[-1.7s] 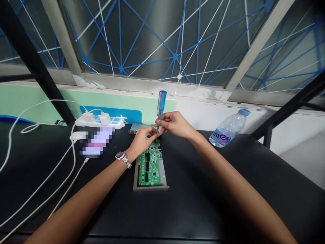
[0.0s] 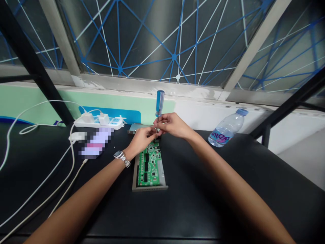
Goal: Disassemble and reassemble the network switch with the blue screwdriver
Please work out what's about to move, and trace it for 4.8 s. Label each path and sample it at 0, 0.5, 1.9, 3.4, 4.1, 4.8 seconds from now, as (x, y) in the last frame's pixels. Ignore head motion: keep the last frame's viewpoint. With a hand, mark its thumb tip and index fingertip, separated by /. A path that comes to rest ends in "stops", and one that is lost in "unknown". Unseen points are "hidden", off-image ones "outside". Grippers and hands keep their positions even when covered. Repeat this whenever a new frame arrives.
blue-handled screwdriver: (158, 114) (160, 114) (159, 114) (161, 114) (186, 135) (184, 141)
left hand: (159, 134)/(159, 135) (159, 134)/(160, 135) (158, 134)/(158, 135) (160, 136)/(161, 136) (149, 144)/(150, 146) (150, 148)/(152, 150)
right hand: (155, 127)/(155, 126) (155, 125)/(160, 125) (157, 125)/(156, 124) (155, 127)/(158, 129) (174, 138)/(180, 136) (173, 143)/(179, 142)

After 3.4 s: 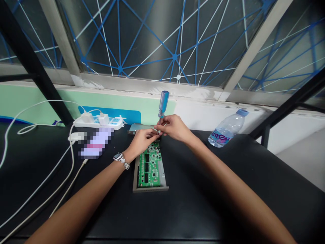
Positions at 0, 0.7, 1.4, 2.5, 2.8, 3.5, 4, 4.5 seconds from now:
blue-handled screwdriver: (161, 115) (187, 136) (184, 142) (185, 143) (184, 143) (189, 130) (148, 109) (151, 115)
open network switch with green circuit board: (150, 167) (150, 167) (150, 167) (150, 167) (150, 167) (159, 169) stops
small silver screw: hidden (157, 149) (155, 148) hidden hidden (117, 147) stops
left hand: (160, 136)/(161, 137) (149, 144)/(151, 147) (151, 149)/(152, 150) (116, 144)/(118, 146) (114, 146)/(117, 148) (146, 147)/(154, 143) (153, 136)/(154, 136) (150, 138)/(152, 141)
right hand: (155, 128)/(159, 130) (174, 139)/(181, 137) (173, 143)/(180, 143) (174, 142)/(177, 144) (173, 143)/(176, 145) (174, 137)/(179, 139) (148, 123)/(149, 121) (150, 127)/(147, 125)

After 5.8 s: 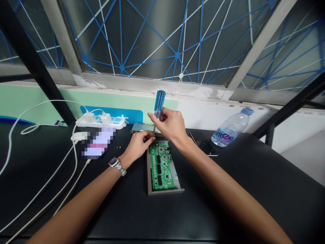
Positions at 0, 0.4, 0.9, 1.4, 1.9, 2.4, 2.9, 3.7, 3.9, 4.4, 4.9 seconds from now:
left hand: (155, 139)/(155, 139) (154, 148)/(158, 138) (155, 149)/(158, 140) (157, 142)/(159, 135) (155, 135)/(159, 134) (155, 135)/(157, 134) (154, 135)/(157, 135) (155, 135)/(155, 135) (156, 135)/(155, 135) (158, 135)/(157, 137) (155, 136)/(156, 135)
right hand: (150, 114)/(163, 122) (152, 114)/(161, 121) (152, 116)/(159, 121) (152, 116)/(155, 120) (150, 116)/(161, 120) (152, 115)/(153, 118) (152, 115)/(160, 120) (152, 124)/(154, 127) (152, 124)/(152, 127) (150, 125)/(152, 129) (154, 126)/(155, 127)

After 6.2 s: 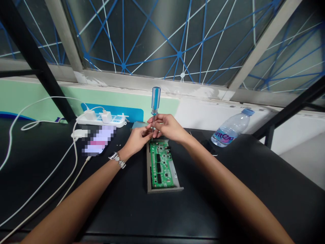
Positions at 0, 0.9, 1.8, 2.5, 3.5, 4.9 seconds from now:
blue-handled screwdriver: (154, 113) (156, 113) (157, 112) (169, 110) (189, 145) (189, 145)
small silver screw: hidden hidden hidden (153, 142) (159, 151) hidden
left hand: (156, 134)/(155, 137) (156, 134)/(156, 135) (156, 135)/(157, 135) (157, 133)/(157, 133) (155, 152)/(156, 153) (127, 141)/(128, 143)
right hand: (151, 125)/(149, 124) (153, 127)/(152, 125) (154, 125)/(154, 125) (161, 121)/(162, 123) (178, 146)/(186, 145) (178, 145)/(184, 145)

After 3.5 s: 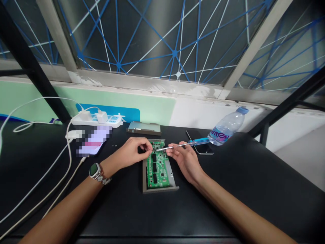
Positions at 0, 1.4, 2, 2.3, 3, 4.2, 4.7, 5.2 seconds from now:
blue-handled screwdriver: (184, 144) (184, 144) (182, 146) (182, 145) (190, 142) (215, 129) (166, 110) (161, 113)
left hand: (150, 151)/(151, 153) (123, 141)/(124, 143) (116, 145)/(118, 144) (116, 146)/(118, 146) (128, 152)/(135, 142) (159, 142)/(160, 141) (151, 141)/(157, 142) (152, 138)/(158, 137)
right hand: (173, 146)/(181, 144) (173, 144)/(179, 144) (171, 146)/(177, 145) (171, 147)/(177, 146) (177, 143)/(183, 142) (191, 134)/(197, 135) (157, 125)/(162, 126) (153, 126)/(156, 127)

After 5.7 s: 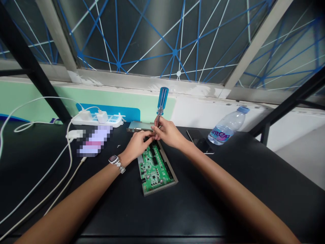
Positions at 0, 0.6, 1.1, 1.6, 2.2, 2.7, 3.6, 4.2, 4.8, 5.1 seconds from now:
right hand: (152, 127)/(156, 128) (155, 111)/(166, 119) (153, 112)/(159, 118) (155, 112)/(166, 120) (157, 112)/(164, 118) (156, 114)/(160, 117) (153, 113)/(156, 119) (151, 123)/(156, 126) (152, 123)/(153, 128) (153, 123)/(151, 128)

